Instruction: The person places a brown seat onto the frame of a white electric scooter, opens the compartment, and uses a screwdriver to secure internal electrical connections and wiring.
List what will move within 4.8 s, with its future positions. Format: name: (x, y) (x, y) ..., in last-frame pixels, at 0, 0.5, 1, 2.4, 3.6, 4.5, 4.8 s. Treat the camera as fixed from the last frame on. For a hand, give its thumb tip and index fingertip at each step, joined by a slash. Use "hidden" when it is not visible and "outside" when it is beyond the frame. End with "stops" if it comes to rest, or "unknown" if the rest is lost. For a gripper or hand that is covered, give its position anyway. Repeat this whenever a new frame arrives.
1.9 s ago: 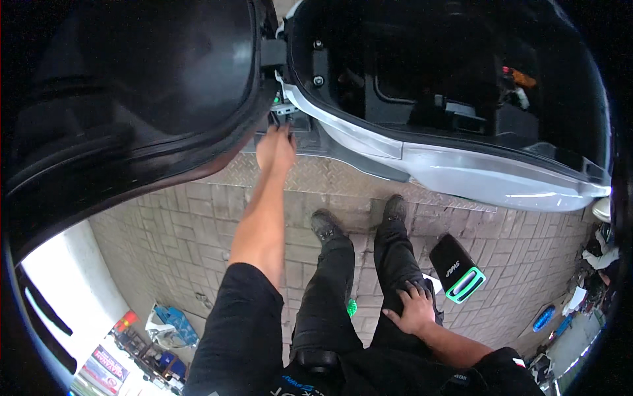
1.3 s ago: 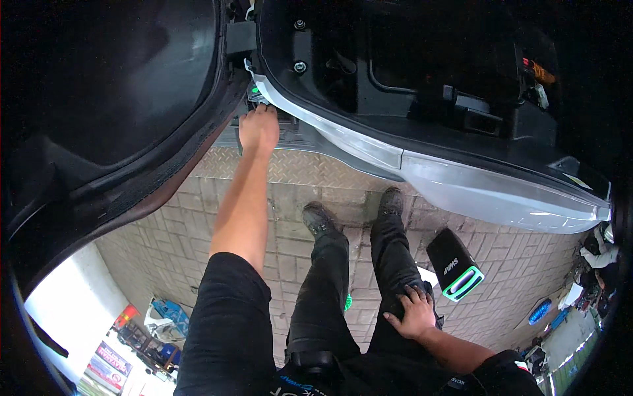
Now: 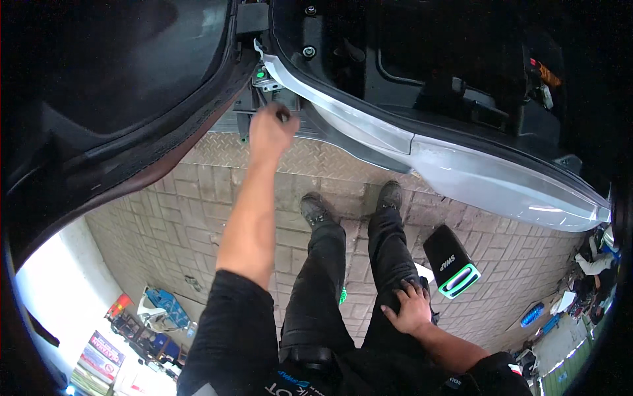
long screwdriver with black, red and green handle: (261, 98) (261, 98) hidden hidden outside hidden hidden
small black plastic bracket: (283, 116) (382, 263) (378, 283) (379, 277) (408, 312) hidden hidden
left hand: (294, 121)/(285, 117) (377, 275)/(379, 259) (262, 101)/(243, 96) (239, 94)/(234, 80) (253, 335)/(240, 312) unknown
right hand: (384, 308)/(397, 289) (389, 240)/(375, 248) (376, 262)/(379, 278) (377, 258)/(373, 270) (398, 300)/(384, 292) unknown

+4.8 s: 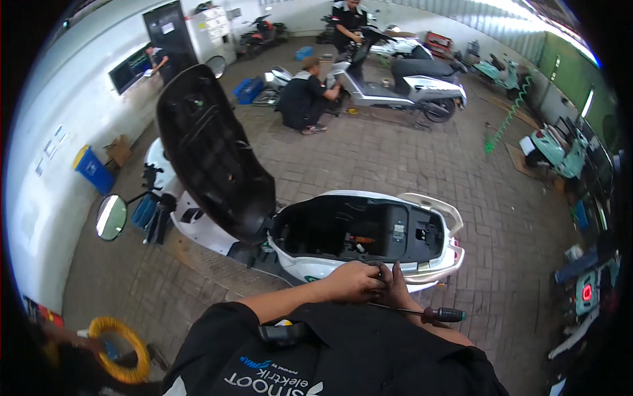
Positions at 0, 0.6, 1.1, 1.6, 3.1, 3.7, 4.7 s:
long screwdriver with black, red and green handle: (415, 313) (379, 292) (352, 277) (348, 273) (343, 272) (394, 267) (409, 256)
small black plastic bracket: (381, 277) (356, 229) hidden hidden hidden (354, 210) (366, 221)
left hand: (375, 296)/(383, 288) (350, 257)/(355, 252) (336, 249)/(340, 244) (333, 247)/(338, 240) (330, 220)/(330, 219) (335, 232)/(334, 233) (342, 247)/(342, 247)
right hand: (371, 281)/(368, 266) (373, 239)/(354, 236) (357, 220)/(337, 221) (350, 218)/(338, 222) (340, 215)/(330, 227) (361, 227)/(363, 231) (453, 234)/(431, 244)

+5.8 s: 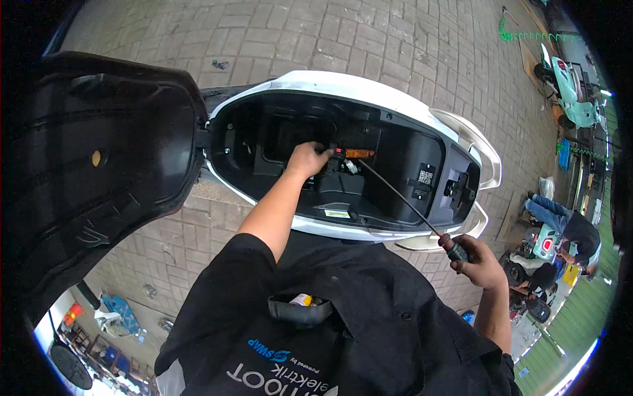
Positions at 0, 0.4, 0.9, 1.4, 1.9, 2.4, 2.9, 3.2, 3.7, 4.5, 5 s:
long screwdriver with black, red and green handle: (415, 211) (408, 216) (397, 184) (399, 196) (400, 201) (395, 201) (391, 200) (393, 211) (386, 211) (386, 196) (406, 192)
small metal screw: hidden hidden hidden hidden (320, 146) (325, 137) (322, 135) (313, 126) (300, 112) (338, 122) (349, 127)
left hand: (328, 149)/(319, 147) (339, 155)/(325, 158) (331, 155)/(320, 155) (321, 149)/(316, 149) (316, 148)/(317, 142) (321, 135)/(324, 131) (318, 131)/(323, 127) (317, 128)/(317, 123) (298, 107)/(306, 102) (335, 119)/(346, 122) (324, 153)/(311, 145)
right hand: (452, 267)/(450, 244) (445, 270)/(443, 248) (430, 231)/(433, 211) (433, 238)/(436, 222) (436, 251)/(436, 229) (435, 260)/(432, 234) (430, 262)/(429, 235) (426, 258)/(422, 233) (414, 245)/(398, 245) (426, 253)/(413, 241) (445, 250)/(436, 237)

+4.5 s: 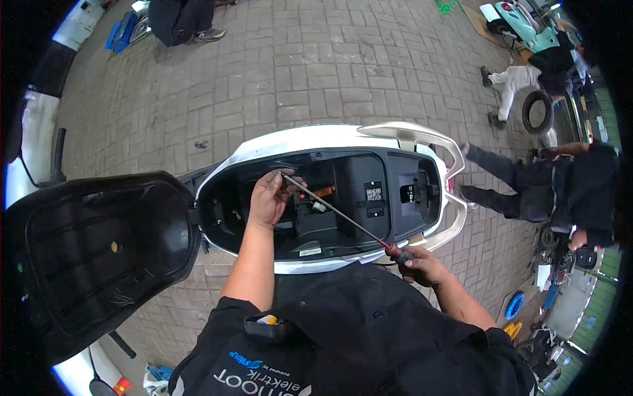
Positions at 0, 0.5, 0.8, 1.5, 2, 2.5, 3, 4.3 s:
long screwdriver with black, red and green handle: (354, 223) (373, 212) (370, 217) (358, 206) (357, 202) (350, 201) (329, 190) (310, 180)
small metal screw: (283, 175) (303, 173) (301, 190) hidden hidden hidden hidden hidden
left hand: (278, 174)/(291, 172) (299, 200)/(289, 195) (323, 217)/(300, 196) (320, 216)/(298, 191) unknown
right hand: (408, 263)/(396, 256) (427, 254)/(417, 244) (422, 249)/(420, 240) (402, 229)/(407, 224) (397, 222)/(406, 216) (393, 220)/(402, 210) (363, 194)/(369, 184) (313, 193)/(326, 168)

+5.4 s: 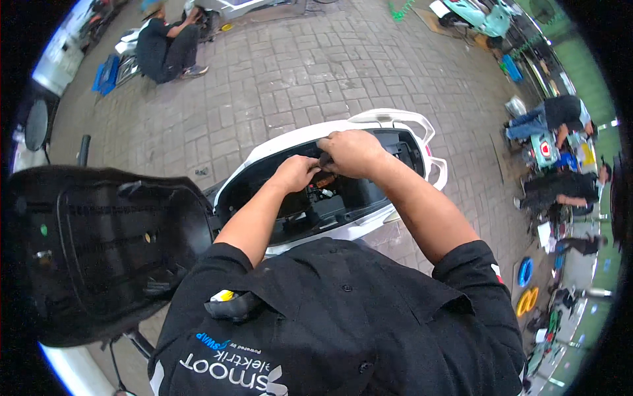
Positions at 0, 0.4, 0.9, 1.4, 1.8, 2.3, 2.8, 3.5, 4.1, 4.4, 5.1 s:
long screwdriver with black, red and green handle: (322, 161) (310, 157) (320, 165) (309, 164) (316, 162) (317, 167) (311, 162) (319, 160) (325, 166) (318, 156) (322, 164)
left hand: (318, 171)/(317, 167) (315, 168)/(309, 165) (315, 172)/(318, 169) (322, 171)/(318, 155) (323, 175)/(324, 153) (312, 177)/(317, 163) (325, 172)/(318, 163) (334, 166)/(327, 154) (329, 174)/(331, 153) (339, 165)/(331, 148) (305, 182)/(300, 153)
right hand: (326, 166)/(331, 151) (310, 164)/(325, 152) (312, 170)/(330, 160) (309, 157)/(334, 158) (319, 163)/(329, 155) (320, 172)/(321, 157) (309, 159)/(326, 159) (311, 161)/(331, 159) (325, 168)/(333, 155) (311, 164)/(326, 150) (320, 156)/(346, 158)

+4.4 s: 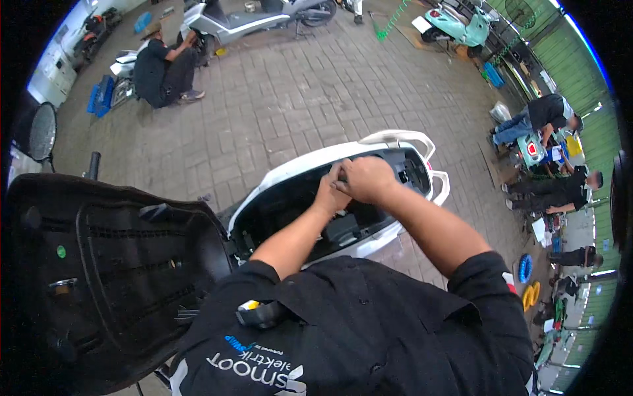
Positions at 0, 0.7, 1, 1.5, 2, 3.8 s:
long screwdriver with black, red and green handle: (341, 178) (347, 185) (353, 186) (356, 186) (360, 189) (373, 204)
left hand: (359, 186)/(351, 170) (325, 204)/(319, 177) (368, 188)/(360, 180) (370, 189)/(361, 179) (371, 188)/(364, 183) (376, 209)/(371, 196)
right hand: (338, 186)/(349, 173) (346, 178)/(367, 179) (356, 193)/(358, 177) (361, 190)/(367, 175) (363, 191)/(371, 180) (384, 190)/(396, 195)

